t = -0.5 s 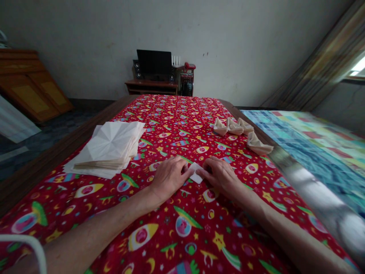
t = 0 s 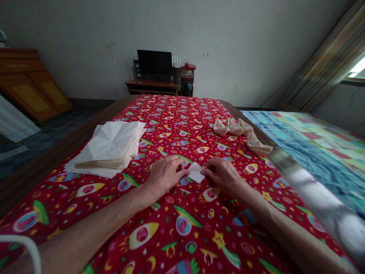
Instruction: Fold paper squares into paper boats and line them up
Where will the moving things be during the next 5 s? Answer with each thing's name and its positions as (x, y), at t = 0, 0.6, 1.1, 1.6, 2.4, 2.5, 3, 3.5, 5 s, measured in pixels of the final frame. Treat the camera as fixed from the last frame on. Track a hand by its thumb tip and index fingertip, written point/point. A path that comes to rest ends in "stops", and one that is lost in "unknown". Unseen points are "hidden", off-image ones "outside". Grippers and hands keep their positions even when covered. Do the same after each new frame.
white folded paper boat: (196, 173) (194, 167) (192, 162) (193, 169) (194, 172) (194, 172) (193, 173) stops
left hand: (189, 172)/(181, 172) (191, 167)/(185, 171) (185, 160)/(188, 162) (192, 165)/(190, 169) (187, 171)/(186, 173) (187, 170)/(186, 174) (186, 173)/(186, 175) (188, 170)/(184, 174) (186, 157)/(182, 169)
right hand: (202, 171)/(208, 174) (201, 170)/(205, 175) (198, 173)/(197, 173) (202, 168)/(199, 167) (200, 171)/(201, 176) (200, 171)/(201, 176) (201, 173)/(200, 176) (200, 171)/(200, 175) (201, 169)/(204, 174)

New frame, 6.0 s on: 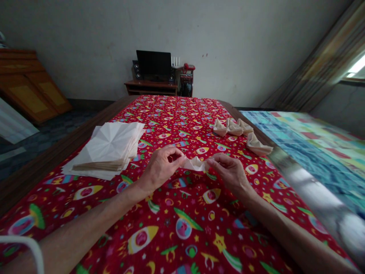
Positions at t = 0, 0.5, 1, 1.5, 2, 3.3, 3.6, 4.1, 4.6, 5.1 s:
white folded paper boat: (195, 164) (193, 165) (199, 167) (192, 165) (193, 168) (193, 170) (194, 173) (193, 174) (213, 151) (239, 142)
left hand: (186, 157)/(183, 161) (176, 158)/(174, 162) (185, 177)/(201, 170) (194, 185)/(201, 173) (186, 184)/(192, 171) (178, 165)/(179, 164) (181, 168)/(184, 166) (178, 167)/(184, 165) (173, 161)/(182, 148) (173, 163)/(185, 155)
right hand: (208, 160)/(207, 166) (209, 161)/(210, 167) (208, 164)/(209, 168) (203, 177)/(192, 167) (204, 192)/(196, 171) (210, 169)/(208, 168) (209, 173)/(208, 177) (209, 176)/(208, 178) (227, 159)/(226, 163) (247, 146)/(248, 149)

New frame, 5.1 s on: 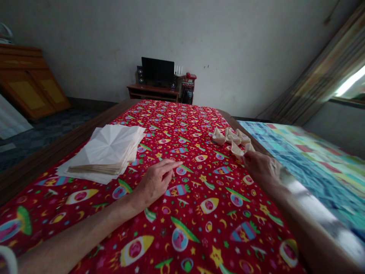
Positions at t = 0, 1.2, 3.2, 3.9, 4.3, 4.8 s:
creased white paper square: (108, 145) (108, 145) (110, 146) (161, 158) (184, 173) (186, 177)
left hand: (172, 170)/(184, 163) (173, 172)/(185, 167) (108, 159)/(112, 157) (155, 177)/(155, 181) (186, 194)/(181, 196) (162, 180)/(172, 179)
right hand: (245, 157)/(246, 159) (244, 156)/(250, 163) (209, 179)/(211, 184) (209, 181)/(207, 181) (206, 189)/(197, 185) (211, 187)/(201, 188)

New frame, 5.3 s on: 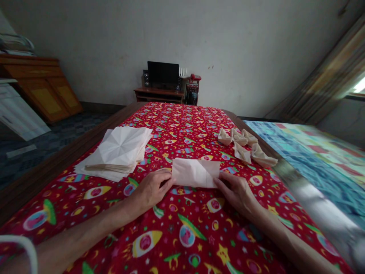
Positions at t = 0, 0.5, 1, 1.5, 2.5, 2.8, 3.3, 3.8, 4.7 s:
left hand: (175, 179)/(171, 187) (176, 174)/(170, 181) (175, 174)/(172, 176) (176, 172)/(169, 178) (194, 195)/(203, 179) (194, 196)/(201, 181) (194, 196)/(202, 182) (194, 196)/(200, 184) (190, 181)/(191, 167)
right hand: (215, 180)/(220, 190) (212, 175)/(217, 182) (211, 174)/(214, 182) (209, 172)/(213, 180) (209, 171)/(214, 179) (209, 172)/(214, 180) (209, 171)/(213, 176) (194, 213)/(192, 182) (196, 176)/(195, 165)

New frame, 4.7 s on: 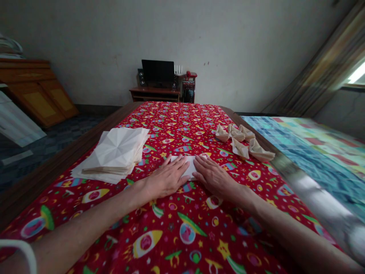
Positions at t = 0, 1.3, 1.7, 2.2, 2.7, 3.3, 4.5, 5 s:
creased white paper square: (190, 166) (191, 165) (192, 165) (187, 172) (188, 177) (190, 170) stops
left hand: (189, 179)/(189, 165) (183, 180)/(184, 179) (179, 179)/(184, 172) (173, 175)/(182, 173) (182, 186)/(183, 185) (176, 172)/(179, 161) (191, 191)/(199, 178) (190, 191)/(197, 180)
right hand: (195, 175)/(194, 164) (194, 183)/(193, 184) (196, 182)/(192, 183) (202, 179)/(195, 177) (205, 188)/(197, 187) (201, 175)/(208, 186) (201, 170)/(207, 179) (193, 198)/(189, 178)

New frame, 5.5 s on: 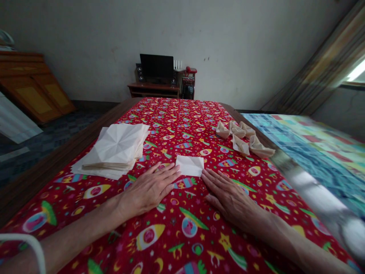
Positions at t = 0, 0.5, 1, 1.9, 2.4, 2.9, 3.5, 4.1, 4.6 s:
creased white paper square: (190, 166) (190, 165) (191, 165) (194, 174) (195, 171) stops
left hand: (174, 187)/(184, 174) (181, 170)/(178, 175) (178, 169)/(182, 169) (189, 196)/(189, 196) (191, 181)/(184, 188) (189, 182)/(181, 185) (189, 181)/(182, 185) (189, 182)/(191, 176) (191, 199)/(205, 190)
right hand: (207, 198)/(200, 178) (204, 170)/(206, 170) (203, 171)/(204, 174) (204, 194)/(201, 194) (203, 186)/(205, 191) (213, 195)/(204, 194) (211, 204)/(199, 192) (212, 202)/(201, 193) (212, 200)/(200, 192)

